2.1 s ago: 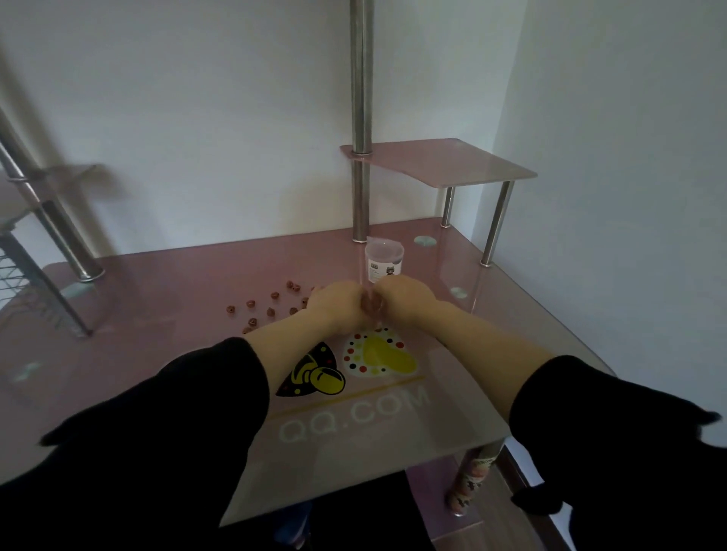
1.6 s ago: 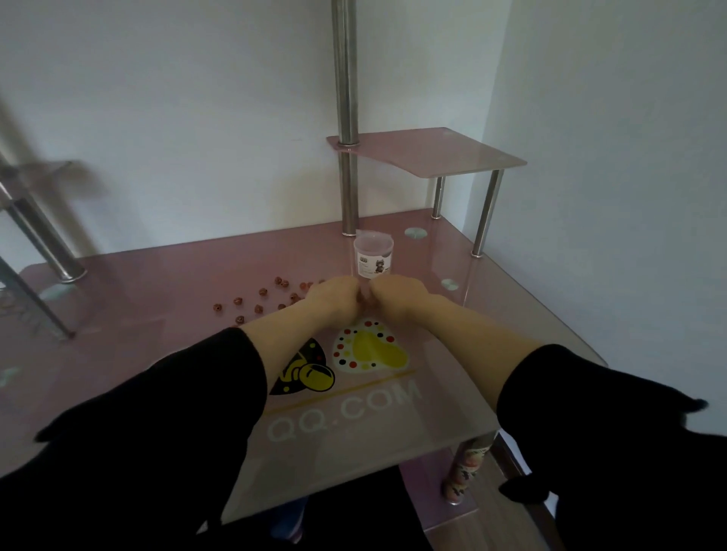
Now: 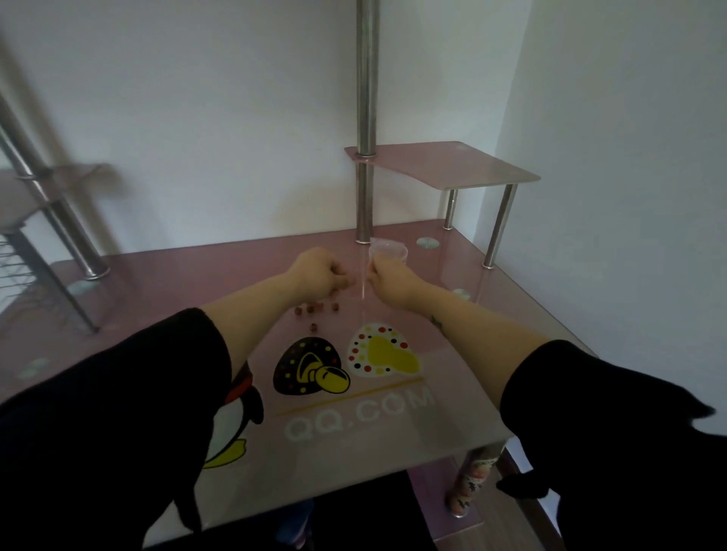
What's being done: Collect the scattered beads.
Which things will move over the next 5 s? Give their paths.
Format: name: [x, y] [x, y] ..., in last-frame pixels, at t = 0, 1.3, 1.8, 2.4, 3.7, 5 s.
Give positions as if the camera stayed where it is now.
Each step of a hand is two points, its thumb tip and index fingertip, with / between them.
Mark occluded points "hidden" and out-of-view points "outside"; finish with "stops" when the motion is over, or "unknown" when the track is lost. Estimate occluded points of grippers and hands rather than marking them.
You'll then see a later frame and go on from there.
thin clear string: [361, 281] [270, 286] hidden hidden [268, 295] [270, 296]
reddish-brown bead: hidden [254, 330] [254, 330] hidden [259, 297] [265, 298]
left hand: [352, 280]/[333, 293] [269, 290]/[263, 300] [252, 313]/[246, 316] [260, 329]/[252, 328] [259, 296]/[261, 297] [266, 297]/[268, 300]
right hand: [372, 273]/[373, 276] [279, 293]/[272, 287] [272, 303]/[276, 309] [274, 311]/[285, 319] [272, 292]/[277, 300] [271, 303]/[267, 291]

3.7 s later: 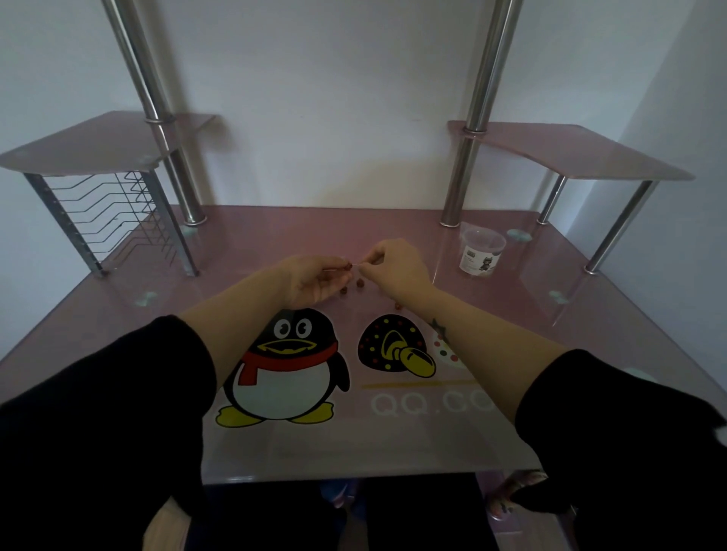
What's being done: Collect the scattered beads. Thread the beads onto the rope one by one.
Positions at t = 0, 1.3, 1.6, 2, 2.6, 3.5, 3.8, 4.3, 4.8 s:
thin clear string: [357, 265] [358, 267] [360, 268] [363, 269] [373, 263] [389, 253] [396, 252] [397, 264] [411, 240]
left hand: [347, 265]/[349, 266] [355, 266]/[357, 270] [355, 263]/[359, 266] [350, 242]/[352, 250] [360, 256]/[352, 262] [393, 245]/[383, 254] [394, 249]/[384, 258] [391, 265]/[382, 269] [405, 309]/[391, 288]
right hand: [361, 263]/[364, 271] [359, 274]/[355, 260] [361, 272]/[355, 270] [377, 288]/[371, 280] [398, 293]/[392, 285] [391, 264]/[383, 262] [399, 263]/[389, 250] [404, 262]/[403, 264] [416, 242]/[416, 245]

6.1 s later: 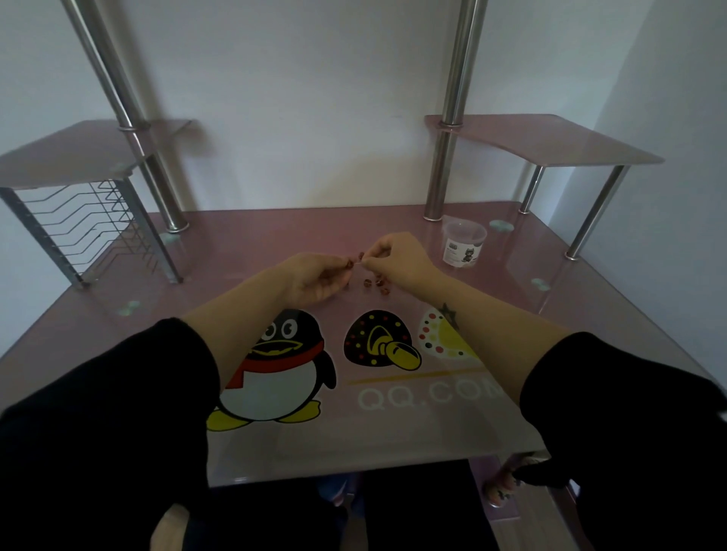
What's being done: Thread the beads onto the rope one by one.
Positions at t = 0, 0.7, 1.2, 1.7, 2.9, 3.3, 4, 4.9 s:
thin clear string: [358, 260] [357, 262] hidden hidden [373, 269] [372, 266] [356, 253] [357, 257]
reddish-brown bead: hidden hidden hidden hidden [360, 297] [355, 283] [347, 256] [349, 260]
left hand: [349, 262]/[356, 263] [349, 264]/[356, 265] [352, 263]/[355, 266] [351, 255]/[352, 263] [367, 276]/[366, 278] [363, 280]/[358, 285] [344, 257]/[350, 260] [349, 260]/[351, 264]
right hand: [364, 260]/[366, 265] [362, 263]/[363, 267] [357, 269]/[357, 264] [358, 269]/[358, 265] [372, 269]/[378, 276] [374, 267]/[378, 275] [362, 253]/[362, 257] [365, 257]/[366, 263]

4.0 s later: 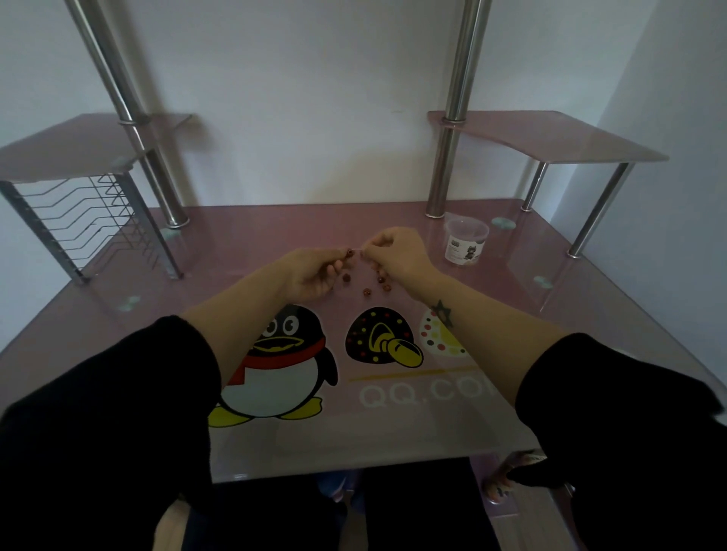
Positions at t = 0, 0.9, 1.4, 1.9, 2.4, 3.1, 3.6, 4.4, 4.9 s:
thin clear string: [358, 250] [359, 253] [357, 255] [357, 257] [354, 256] [350, 256] [346, 255] [348, 267] [352, 261]
reddish-brown bead: [349, 252] [351, 257] [352, 259] [352, 259] [355, 261] [352, 268] [361, 297] stops
reddish-brown bead: hidden hidden hidden hidden hidden [329, 284] [329, 284] [334, 270] [338, 261]
left hand: [346, 254]/[352, 256] [351, 257]/[353, 260] [351, 259]/[353, 262] [352, 260]/[354, 263] [352, 261]/[354, 263] [337, 237]/[341, 241] [335, 247]/[333, 254] [340, 272]/[341, 276] [335, 260]/[342, 262]
right hand: [364, 250]/[364, 254] [367, 253]/[368, 260] [363, 256]/[365, 261] [360, 258]/[362, 263] [356, 263]/[358, 261] [360, 267]/[358, 264] [354, 259]/[355, 262] [354, 266]/[357, 273] [354, 262]/[357, 267]

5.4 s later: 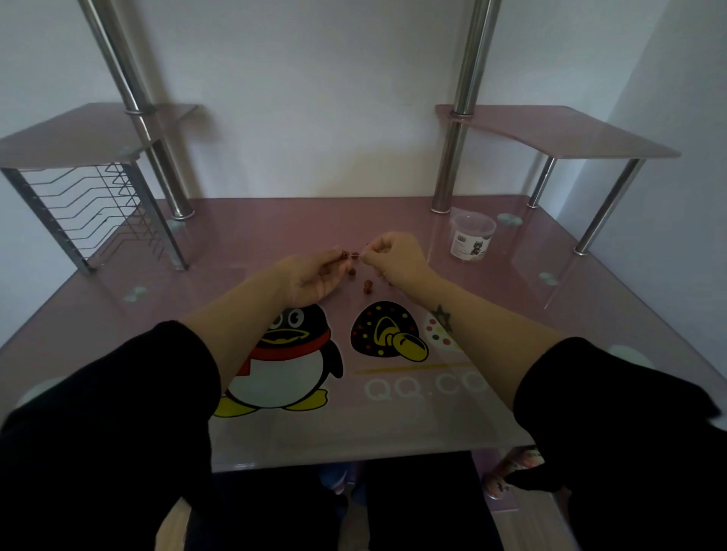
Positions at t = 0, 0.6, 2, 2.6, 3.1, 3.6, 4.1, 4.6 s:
right hand: [362, 255]/[365, 258] [364, 254]/[367, 257] [360, 252]/[354, 245] [363, 255]/[363, 261] [367, 247]/[366, 253] [365, 238]/[364, 244] [368, 234]/[367, 240] [364, 240]/[363, 246]

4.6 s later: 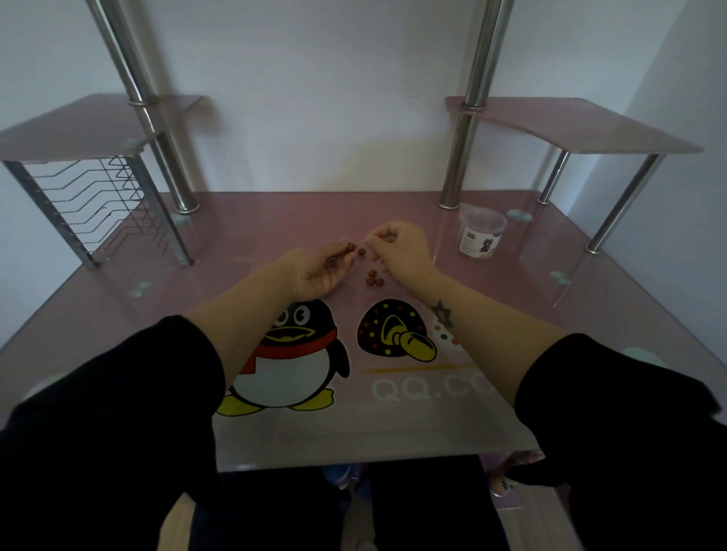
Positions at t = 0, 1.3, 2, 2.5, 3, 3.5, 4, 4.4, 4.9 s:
thin clear string: [361, 241] hidden hidden [357, 247] [357, 255] stops
left hand: [349, 244]/[355, 248] [350, 225]/[352, 236] [338, 249]/[337, 244] [348, 250]/[349, 246] [349, 262]/[343, 257] [349, 264]/[341, 258] [349, 264]/[340, 258] [349, 264]/[341, 258] [351, 262]/[346, 259]
right hand: [372, 236]/[370, 242] [362, 258]/[352, 241] [359, 249]/[360, 256] [364, 243]/[365, 248] [361, 247]/[362, 251] [361, 252]/[361, 256] [362, 251]/[362, 258] [361, 253]/[361, 259] [353, 254]/[355, 260]

